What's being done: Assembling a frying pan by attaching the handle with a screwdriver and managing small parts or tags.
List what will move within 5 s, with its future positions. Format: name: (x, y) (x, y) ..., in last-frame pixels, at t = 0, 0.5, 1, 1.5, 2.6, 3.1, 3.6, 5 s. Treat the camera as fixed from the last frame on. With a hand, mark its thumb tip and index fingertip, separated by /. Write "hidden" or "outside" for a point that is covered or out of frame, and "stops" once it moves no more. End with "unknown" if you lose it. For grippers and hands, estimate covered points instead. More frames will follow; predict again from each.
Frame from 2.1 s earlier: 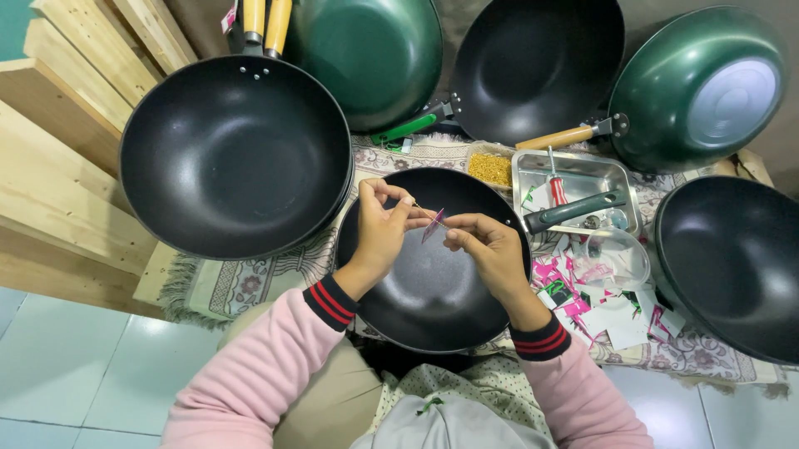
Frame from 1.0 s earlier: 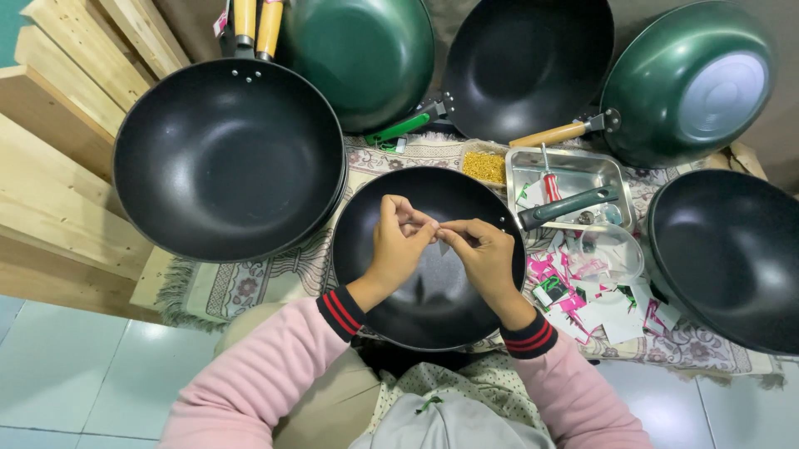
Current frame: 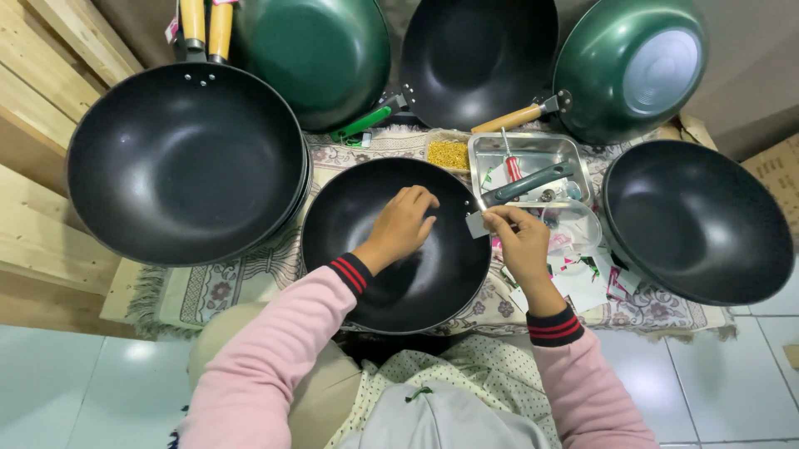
black wok with dark green handle: (397, 247) (398, 246) (376, 291) (366, 320) (363, 319) stops
pink and white hang tag with string: (477, 224) (510, 226) (512, 220) (509, 199) hidden hidden hidden (495, 192)
left hand: (432, 217)/(435, 206) (500, 212)/(479, 194) (474, 224)/(446, 217) (453, 227)/(424, 225) (474, 187)/(476, 169) (475, 190)/(474, 175) (475, 187)/(475, 173) (482, 192)/(479, 156)
right hand: (485, 214)/(484, 213) (524, 213)/(522, 213) (524, 207)/(523, 207) (514, 187)/(513, 186) (486, 170)/(489, 170) (486, 168)/(487, 169) (483, 170)/(481, 169) (490, 169)/(489, 161)

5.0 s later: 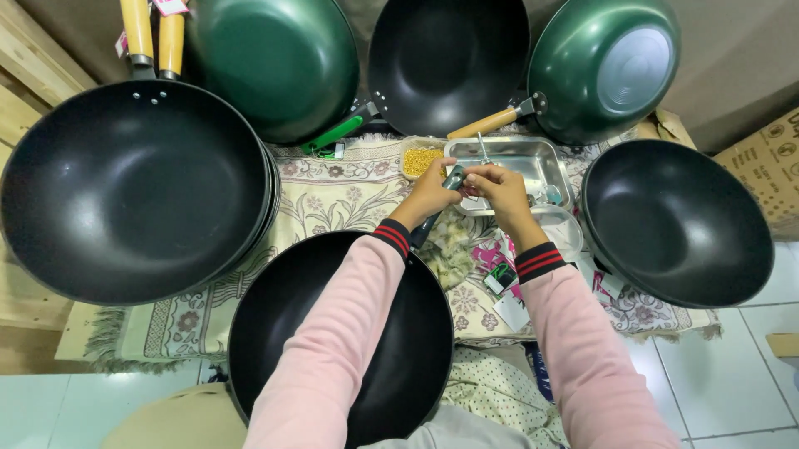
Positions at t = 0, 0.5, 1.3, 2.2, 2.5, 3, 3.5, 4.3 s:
pink and white hang tag with string: (472, 200) (464, 205) (450, 214) (437, 224) (439, 224) (436, 227) (433, 228) (428, 227)
left hand: (459, 199)/(455, 162) (455, 204)/(454, 163) (455, 216)/(450, 182) (435, 212)/(429, 198) (436, 212)/(432, 194) (433, 206)/(434, 197) (431, 203)/(430, 188) (433, 204)/(429, 187)
right hand: (465, 176)/(465, 168) (455, 198)/(463, 184) (453, 202)/(463, 191) (446, 200)/(446, 191) (449, 202)/(450, 193) (437, 211)/(441, 199) (434, 216)/(439, 201) (433, 218)/(441, 208)

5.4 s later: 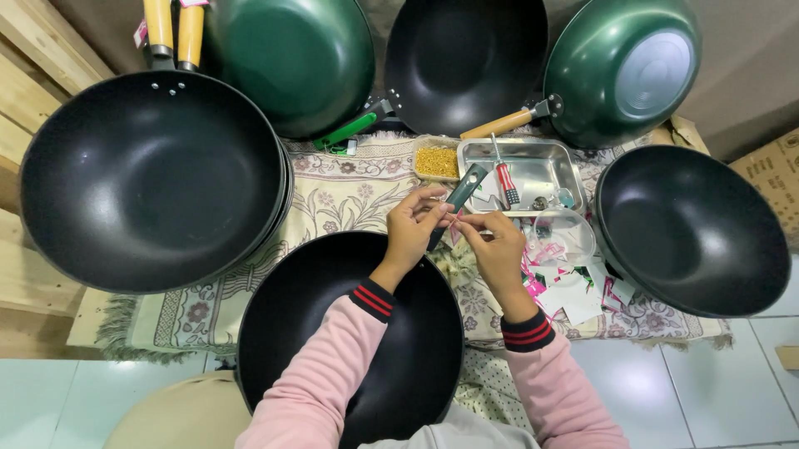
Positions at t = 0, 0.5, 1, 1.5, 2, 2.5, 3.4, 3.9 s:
pink and white hang tag with string: (452, 228) (453, 226) (449, 232) (453, 231) hidden hidden (484, 216) hidden
left hand: (445, 204)/(444, 190) (450, 210)/(443, 191) (451, 209)/(444, 191) (451, 210)/(444, 193) (451, 211)/(446, 193) (450, 211)/(445, 195) (458, 201)/(458, 193) (471, 188)/(473, 170)
right hand: (456, 222)/(463, 216) (458, 223)/(465, 222) (456, 229)/(463, 229) (454, 221)/(459, 215) (451, 220)/(457, 213) (449, 220)/(453, 214) (476, 196)/(478, 192) (467, 188)/(467, 179)

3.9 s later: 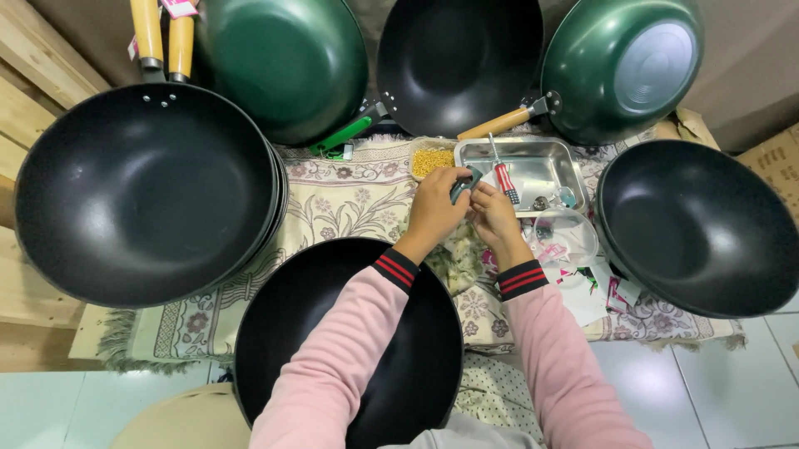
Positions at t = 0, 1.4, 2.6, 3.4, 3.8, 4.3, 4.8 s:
pink and white hang tag with string: hidden hidden (465, 215) (449, 208) (447, 207) (443, 205) (448, 219)
left hand: (466, 191)/(469, 173) (469, 198)/(466, 173) (481, 228)/(479, 198) (455, 210)/(463, 186) (460, 208)/(459, 187) (458, 208)/(457, 193) (455, 198)/(458, 192)
right hand: (464, 190)/(464, 181) (472, 195)/(469, 190) (478, 199)/(480, 185) (467, 202)/(469, 185) (463, 196)/(462, 189) (461, 194)/(458, 191) (463, 188)/(458, 188)

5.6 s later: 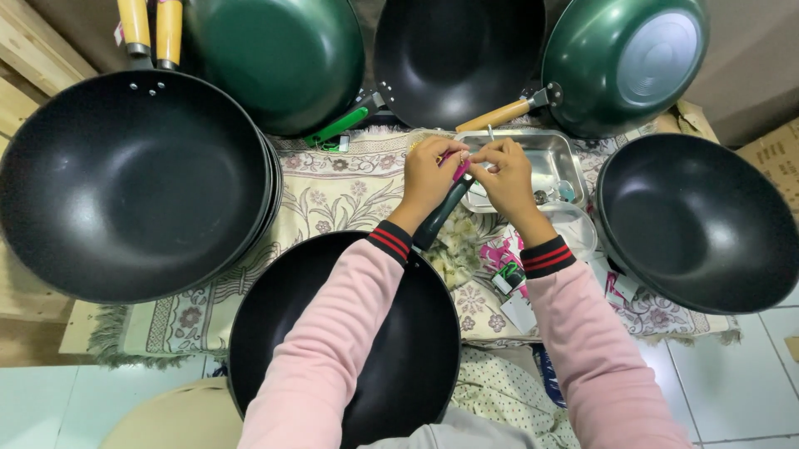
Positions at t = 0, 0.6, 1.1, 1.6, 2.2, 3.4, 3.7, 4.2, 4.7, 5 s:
pink and white hang tag with string: (458, 167) (465, 168) (469, 165) (481, 183) (485, 180) (450, 182) (456, 174) stops
left hand: (465, 153)/(467, 150) (470, 157)/(472, 155) (462, 159)/(462, 156) (463, 166)/(463, 160) (460, 169)/(461, 162) (453, 163)/(451, 164) (457, 161)/(451, 160) (456, 156)/(453, 160) (456, 167)/(452, 169) (456, 161)/(454, 161)
right hand: (465, 166)/(469, 161) (468, 168)/(472, 165) (466, 172)/(470, 169) (490, 172)/(488, 156) (466, 191)/(465, 177) (464, 183)/(464, 183) (461, 186)/(460, 184) (462, 184)/(460, 182) (462, 181)/(464, 181) (466, 175)/(470, 177)

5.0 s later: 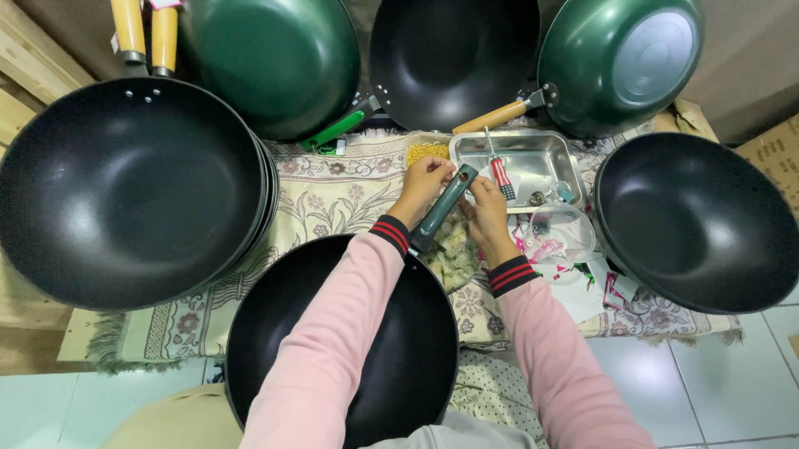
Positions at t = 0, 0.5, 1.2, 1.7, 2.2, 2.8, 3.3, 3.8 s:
left hand: (452, 164)/(451, 165) (458, 162)/(456, 161) (455, 167)/(451, 160) (445, 171)/(451, 164) (455, 154)/(453, 158) (465, 212)/(465, 166) (460, 215)/(452, 186) (477, 204)/(479, 175)
right hand: (463, 178)/(467, 180) (459, 179)/(461, 181) (462, 178)/(463, 167) (459, 182)/(459, 178) (461, 182)/(463, 179) (462, 188)/(457, 184) (473, 197)/(467, 191) (473, 191)/(467, 183)

